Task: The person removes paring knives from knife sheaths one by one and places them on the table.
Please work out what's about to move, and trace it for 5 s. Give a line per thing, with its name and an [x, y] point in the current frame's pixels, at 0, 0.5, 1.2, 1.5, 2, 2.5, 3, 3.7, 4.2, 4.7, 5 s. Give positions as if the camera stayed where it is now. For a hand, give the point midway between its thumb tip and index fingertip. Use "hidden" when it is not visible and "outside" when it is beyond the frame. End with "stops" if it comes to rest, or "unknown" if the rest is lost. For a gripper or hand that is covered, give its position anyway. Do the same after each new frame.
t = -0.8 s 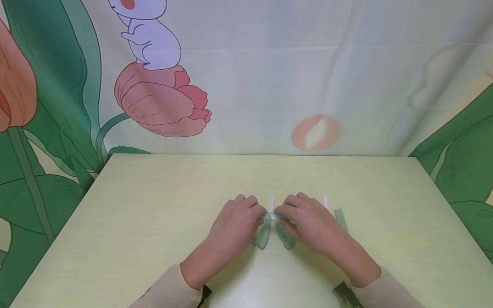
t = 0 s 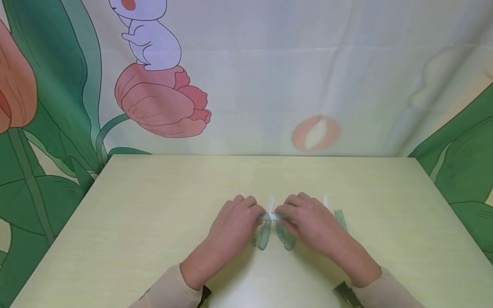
green perforated knife sheath: [284, 216] [285, 217] [286, 217] [287, 217] [290, 216] [291, 215] stops

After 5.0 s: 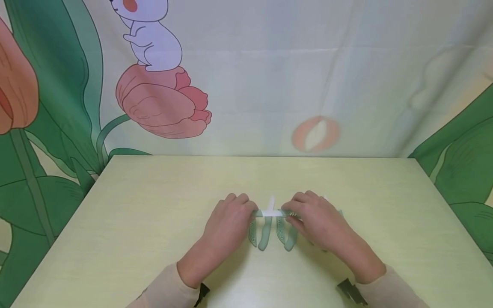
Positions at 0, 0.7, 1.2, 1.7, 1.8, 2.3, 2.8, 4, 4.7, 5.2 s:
paring knife with green handle and white blade: [259, 213] [257, 213] [257, 212] [254, 211] [254, 211] [252, 210] [248, 207] [219, 201] [209, 206] [208, 210]
green perforated knife sheath: [294, 214] [295, 214] [296, 213] [297, 213] [296, 212] [298, 210] [297, 209] [258, 204] [232, 217] [222, 224]
left hand: [247, 210] [245, 209] [245, 208] [242, 207] [242, 207] [240, 207] [238, 203] [214, 200] [204, 206] [201, 206]
right hand: [276, 209] [277, 209] [278, 208] [279, 208] [279, 207] [281, 205] [281, 204] [246, 195] [224, 199] [216, 201]

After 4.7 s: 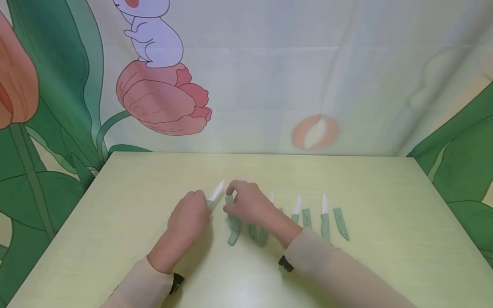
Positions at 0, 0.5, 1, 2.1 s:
green perforated knife sheath: [232, 215] [221, 221] [217, 229] [221, 230]
right hand: [224, 197] [216, 199] [217, 204] [219, 207]

